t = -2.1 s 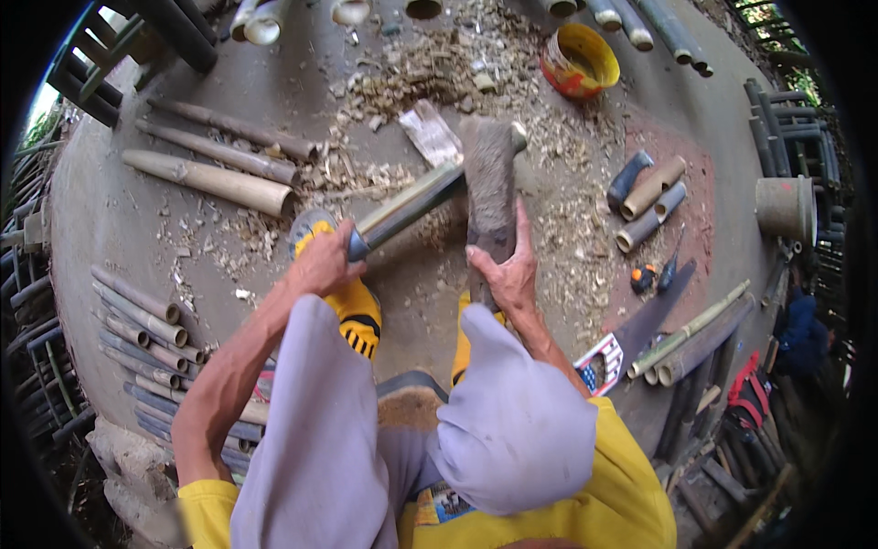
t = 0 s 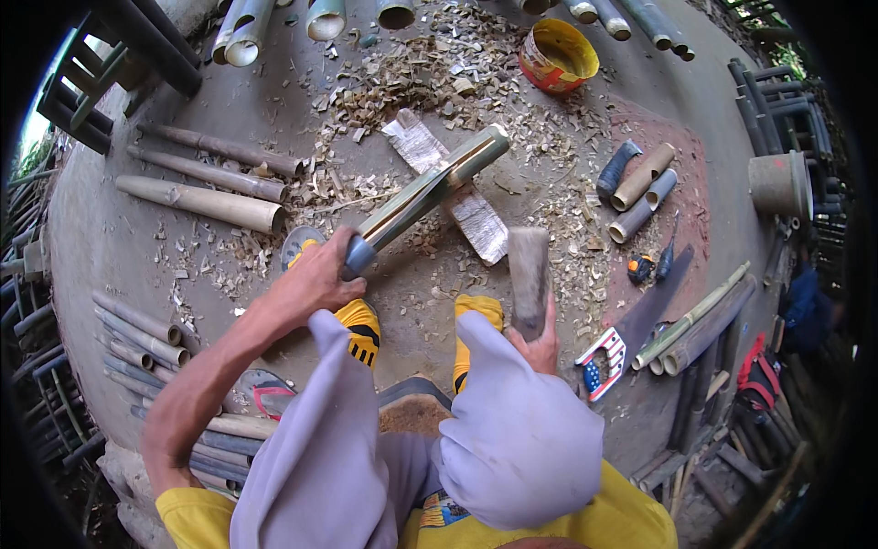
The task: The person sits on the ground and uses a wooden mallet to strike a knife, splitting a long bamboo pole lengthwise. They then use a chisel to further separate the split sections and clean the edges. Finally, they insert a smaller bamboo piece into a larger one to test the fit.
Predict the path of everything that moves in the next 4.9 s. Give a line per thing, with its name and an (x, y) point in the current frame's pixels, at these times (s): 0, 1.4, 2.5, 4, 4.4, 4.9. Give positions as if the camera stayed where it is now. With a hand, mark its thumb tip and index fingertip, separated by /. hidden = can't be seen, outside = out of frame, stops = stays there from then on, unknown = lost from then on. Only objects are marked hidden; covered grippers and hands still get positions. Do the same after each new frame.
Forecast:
split green bamboo pole: (418, 196) (411, 206) (401, 207) (431, 195) stops
wooden log mallet: (528, 281) (532, 315) (462, 199) hidden (526, 329) (526, 329)
large broad-bladed knife: (388, 231) (375, 237) (373, 236) (675, 240) (626, 267) (604, 266)
left hand: (357, 282)/(352, 238) (350, 278)/(335, 260) (346, 286)/(329, 264) (617, 300)/(621, 239) (359, 205)/(354, 191) (254, 323)/(250, 319)
right hand: (511, 333)/(553, 295) (518, 361)/(554, 324) (460, 273)/(503, 201) (581, 286)/(590, 261) (576, 292)/(589, 299) (629, 276)/(632, 277)

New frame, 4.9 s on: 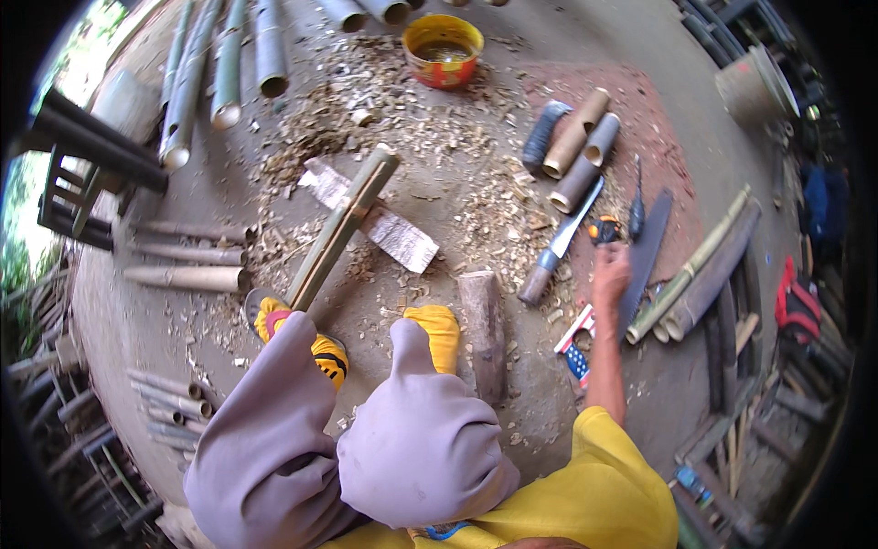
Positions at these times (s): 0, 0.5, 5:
split green bamboo pole: (340, 231) (317, 270) hidden
small black-handled carving knife: (637, 203) (647, 200) (430, 302)
left hand: (252, 366)/(251, 364) (259, 397)/(263, 393) unknown
right hand: (602, 246)/(609, 246) (640, 212)/(654, 208) (433, 330)/(438, 320)

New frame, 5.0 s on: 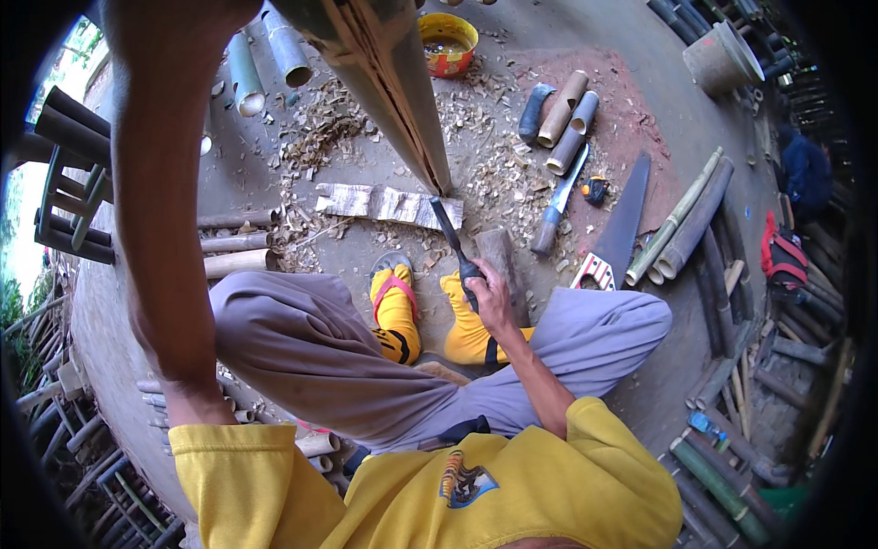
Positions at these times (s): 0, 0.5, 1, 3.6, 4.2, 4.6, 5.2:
split green bamboo pole: hidden (381, 78) (395, 78) (308, 92) (646, 125) (455, 65) (365, 58)
small black-handled carving knife: (458, 254) (458, 241) (468, 235) (559, 211) (725, 173) (605, 63) (464, 140)
right hand: (464, 277)/(465, 270) (461, 260)/(463, 256) (464, 262)/(472, 248) (578, 202)/(560, 194) (703, 150)/(724, 124) (530, 78)/(565, 55) (434, 154)/(459, 144)

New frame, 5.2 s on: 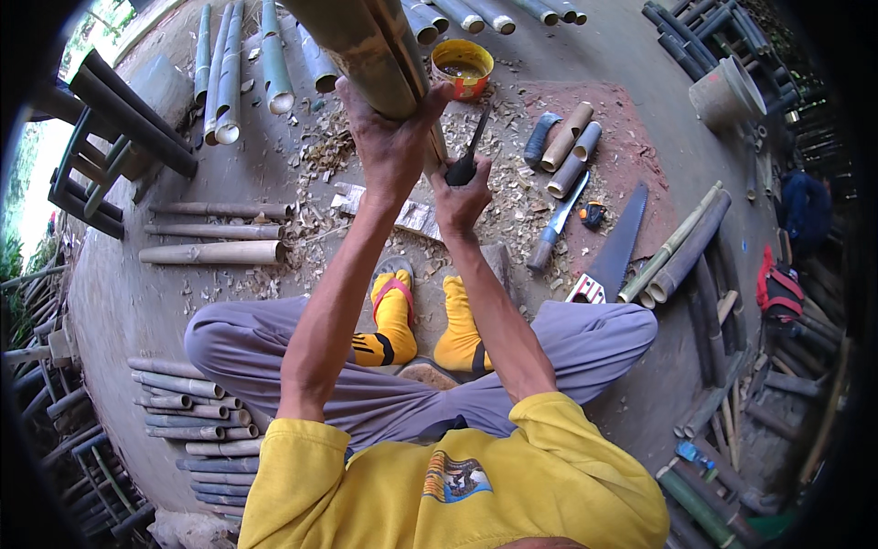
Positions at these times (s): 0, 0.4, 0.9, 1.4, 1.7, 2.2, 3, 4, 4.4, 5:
split green bamboo pole: (387, 71) (375, 58) (331, 98) (427, 97) (476, 100) (507, 100) (497, 100) (463, 95) (477, 93) (425, 87)
small black-handled carving knife: (468, 154) (472, 137) (559, 212) (532, 283) (492, 259) (486, 242) (499, 250) (481, 235) (483, 240) (493, 271)
thin bamboo sliver: hidden hidden (563, 210) (610, 139) (608, 224) (582, 222) (583, 243) (579, 220) (587, 223) (579, 161)
left hand: (450, 94)/(395, 74) (415, 86)/(376, 60) (345, 95)/(352, 86) (434, 97)/(425, 75) (503, 97)/(497, 62) (504, 91)/(515, 71) (513, 53)/(503, 20) (427, 51)/(449, 29) (455, 45)/(467, 33) (379, 22)/(374, 2)
right hand: (440, 164)/(463, 156) (448, 147)/(466, 139) (531, 206)/(548, 209) (508, 290)/(525, 281) (486, 286)/(502, 272) (480, 248)/(489, 245) (493, 277)/(506, 260) (478, 249)/(487, 240) (477, 250)/(487, 245) (486, 293)/(493, 293)

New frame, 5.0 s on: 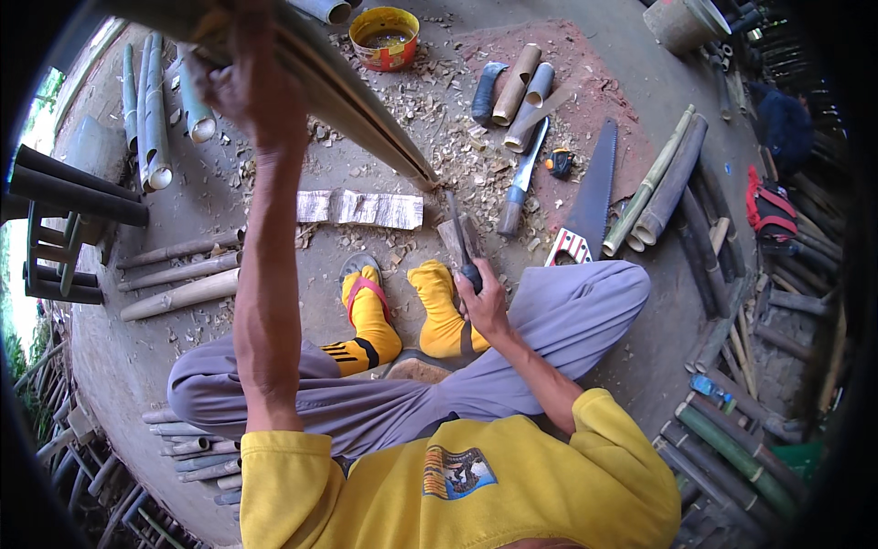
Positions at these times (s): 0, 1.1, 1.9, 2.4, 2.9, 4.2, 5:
split green bamboo pole: (322, 80) (242, 155) (250, 164) (250, 166) (235, 163) (220, 266) (205, 293)
small black-handled carving knife: (462, 250) (448, 214) (453, 211) (479, 235) (543, 212) (530, 238) (530, 238)
thin bamboo sliver: (528, 121) (347, 109) (333, 140) (406, 100) (328, 63) hidden (186, 280)
left hand: (246, 27)/(241, 6) (144, 143)/(139, 146) (138, 165)/(148, 149) (128, 164)/(142, 147) (31, 186)/(54, 150) (67, 309)/(78, 286) (72, 331)/(85, 310)
right hand: (458, 275)/(467, 273) (443, 232)/(451, 226) (460, 228)/(464, 220) (485, 255)/(496, 247) (533, 226)/(556, 225) (421, 247)/(397, 234) (406, 277)/(380, 259)

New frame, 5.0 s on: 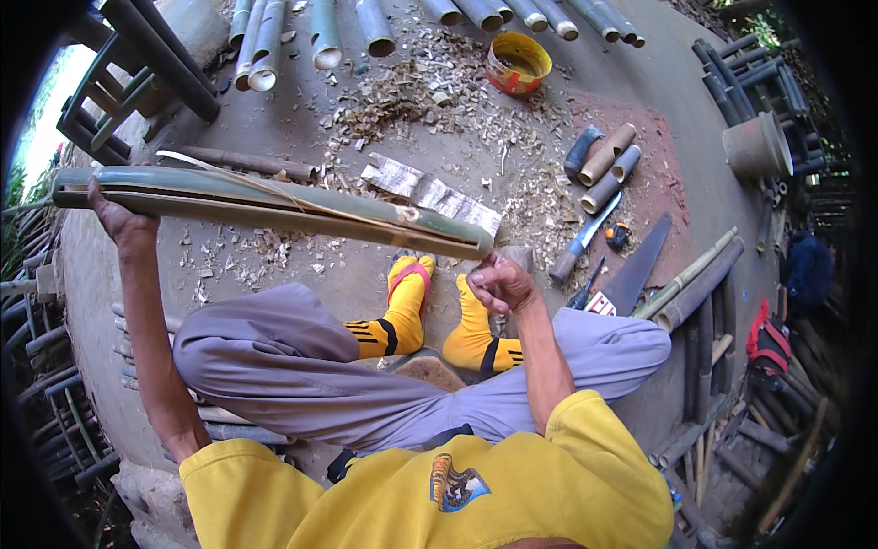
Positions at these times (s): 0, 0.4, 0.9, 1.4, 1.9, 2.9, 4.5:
split green bamboo pole: (274, 206) (281, 220) (286, 237) (239, 209) (189, 202) (255, 133) hidden
thin bamboo sliver: (261, 184) (275, 200) (276, 200) (489, 154) (680, 153) hidden hidden
left hand: (95, 178)/(118, 166) (97, 181)/(125, 169) (90, 189)/(113, 177) (70, 214)/(85, 199) (71, 200)/(75, 187) (198, 108)/(226, 45) unknown
right hand: (477, 277)/(456, 252) (473, 298)/(447, 277) (464, 293)/(452, 287) (596, 253)/(596, 255) (655, 254)/(652, 253) (365, 226)/(361, 230) (468, 215)/(467, 215)

